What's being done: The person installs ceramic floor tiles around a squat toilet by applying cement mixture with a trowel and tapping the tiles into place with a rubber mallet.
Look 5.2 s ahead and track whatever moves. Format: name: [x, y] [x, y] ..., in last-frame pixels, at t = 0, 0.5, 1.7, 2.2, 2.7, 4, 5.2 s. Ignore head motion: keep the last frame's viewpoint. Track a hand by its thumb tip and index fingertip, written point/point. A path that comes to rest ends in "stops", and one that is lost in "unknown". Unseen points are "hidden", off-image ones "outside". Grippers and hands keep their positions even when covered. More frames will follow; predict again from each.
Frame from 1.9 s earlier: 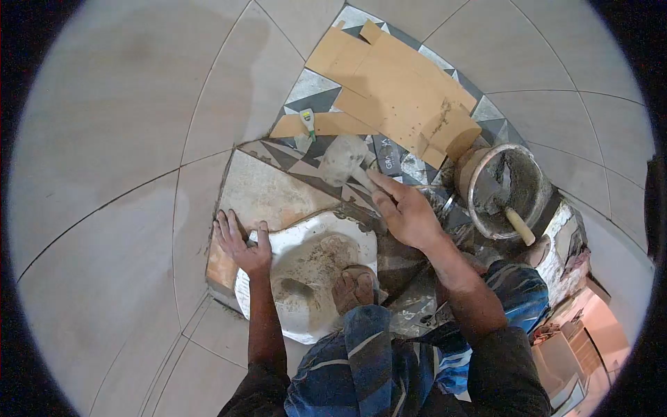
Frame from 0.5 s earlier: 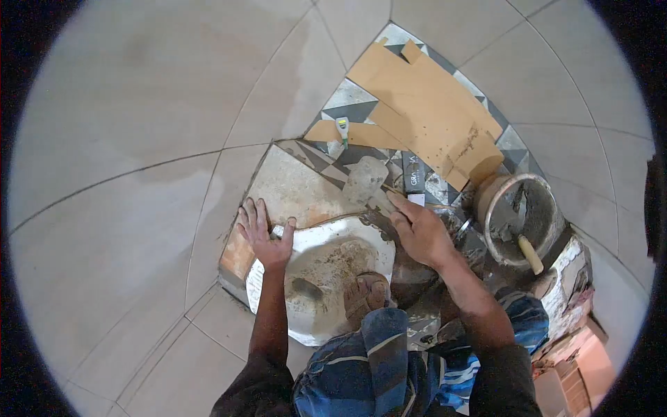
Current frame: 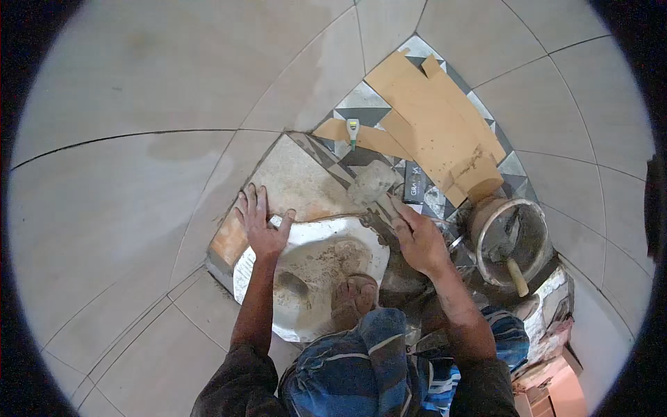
rubber mallet with white head: [373, 186] [377, 188] [375, 183] [371, 185] [275, 164] [370, 186] [295, 170]
right hand: [398, 221]/[396, 199] [402, 224]/[400, 204] [400, 218]/[399, 196] [396, 223]/[393, 200] [326, 196]/[307, 167] [396, 220]/[396, 201] [342, 202]/[321, 178]

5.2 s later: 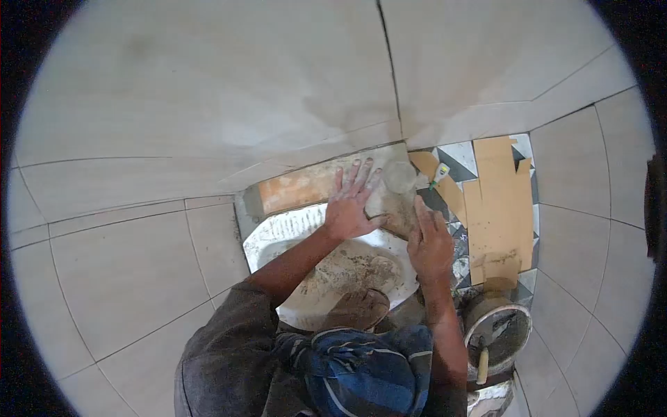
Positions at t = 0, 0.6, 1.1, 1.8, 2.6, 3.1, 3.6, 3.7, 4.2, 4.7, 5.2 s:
rubber mallet with white head: [401, 179] [421, 200] [452, 227] [443, 228] [422, 188] [392, 176] [357, 180] [327, 181] [296, 187] [288, 190] [274, 193]
left hand: [387, 219]/[379, 170] [389, 219]/[380, 170] [388, 219]/[381, 171] [388, 220]/[379, 170] [288, 198]/[270, 184] [270, 205]/[259, 201] [266, 207]/[260, 203] [265, 207]/[259, 203] [265, 206]/[260, 203] [265, 207]/[261, 195] [264, 208]/[261, 195]
right hand: [419, 229]/[419, 200] [426, 247]/[433, 224] [450, 265]/[457, 250] [445, 268]/[450, 251] [426, 237]/[432, 215] [399, 226]/[404, 215] [382, 226]/[381, 202] [362, 223]/[356, 198] [331, 220]/[321, 196] [324, 225]/[313, 198] [310, 224]/[301, 200]

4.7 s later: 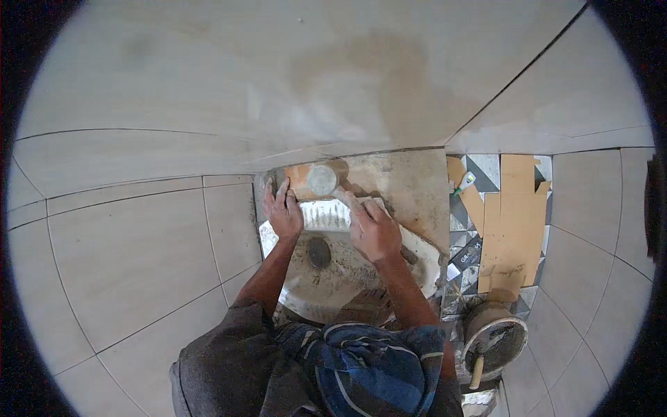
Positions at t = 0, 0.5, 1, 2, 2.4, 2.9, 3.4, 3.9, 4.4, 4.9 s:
rubber mallet with white head: [323, 180] [305, 181] [304, 178] [457, 282] [411, 258] [419, 252] [445, 252] [468, 254] [468, 254] [501, 278]
left hand: [290, 194]/[287, 179] [289, 194]/[286, 180] [294, 193]/[285, 181] [295, 193]/[285, 182] [295, 194]/[281, 183] [295, 196]/[281, 186] [294, 195]/[281, 186] [294, 194]/[281, 186] [295, 195]/[282, 186] [307, 192]/[291, 178]
right hand: [356, 221]/[349, 193] [340, 218]/[333, 192] [336, 219]/[332, 193] [400, 262]/[411, 240] [362, 231]/[372, 214] [376, 211]/[384, 201] [390, 216]/[396, 201] [418, 228]/[423, 218] [424, 234]/[425, 223] [468, 247]/[470, 236]

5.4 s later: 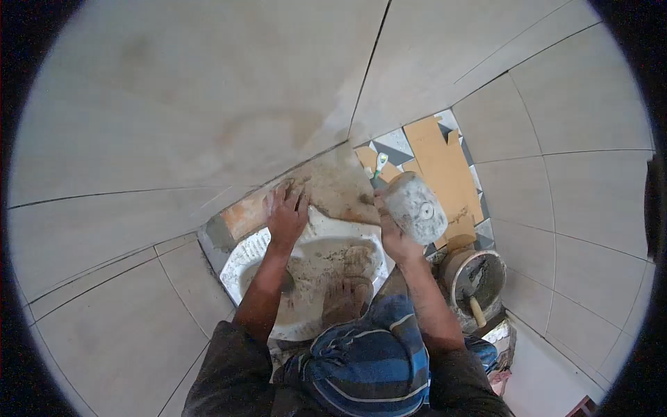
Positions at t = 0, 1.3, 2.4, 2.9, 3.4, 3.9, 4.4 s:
rubber mallet with white head: [413, 207] [488, 209] [481, 193] [485, 195] [487, 195] [484, 195] [481, 196]
left hand: [306, 199]/[300, 187] [357, 208]/[354, 170] [362, 210]/[359, 172] [361, 210]/[357, 172] [361, 210]/[358, 171] [359, 209]/[355, 170] [362, 209]/[351, 170]
right hand: [379, 207]/[378, 199] [459, 199]/[456, 197] [456, 191]/[448, 195] [458, 192]/[450, 193] [460, 191]/[451, 193] [457, 194]/[449, 195] [455, 193]/[450, 195]

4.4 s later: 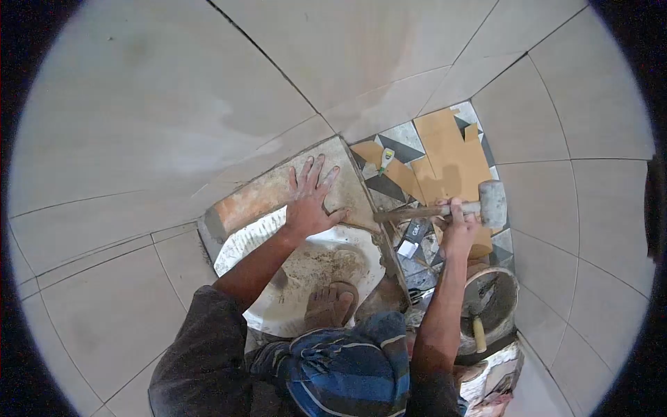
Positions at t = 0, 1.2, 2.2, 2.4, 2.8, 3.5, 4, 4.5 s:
rubber mallet with white head: [491, 205] [495, 198] [472, 216] [458, 230] [422, 246] [423, 232] [445, 234] [506, 220]
right hand: [458, 200]/[454, 202] [458, 193]/[451, 193] [416, 207]/[416, 202] [401, 219]/[401, 210] [366, 230]/[366, 222] [367, 223]/[367, 216] [382, 221]/[382, 214] [464, 207]/[454, 206]

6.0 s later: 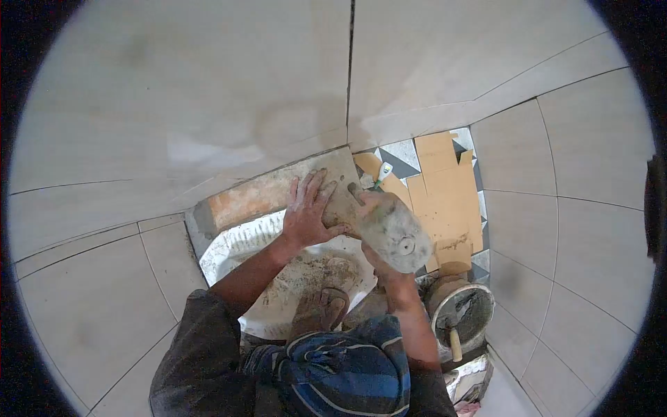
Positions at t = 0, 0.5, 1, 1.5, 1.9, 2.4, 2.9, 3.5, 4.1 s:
rubber mallet with white head: [393, 230] [395, 235] [397, 237] [407, 229] [416, 246] [419, 250] [406, 262] [423, 267] [442, 283]
right hand: [369, 224]/[364, 207] [370, 228]/[370, 206] [365, 223]/[364, 204] [371, 222]/[370, 211] [369, 226]/[370, 218] [374, 231]/[375, 221] [369, 248]/[372, 235] [389, 250]/[390, 242] [394, 261]/[407, 240]

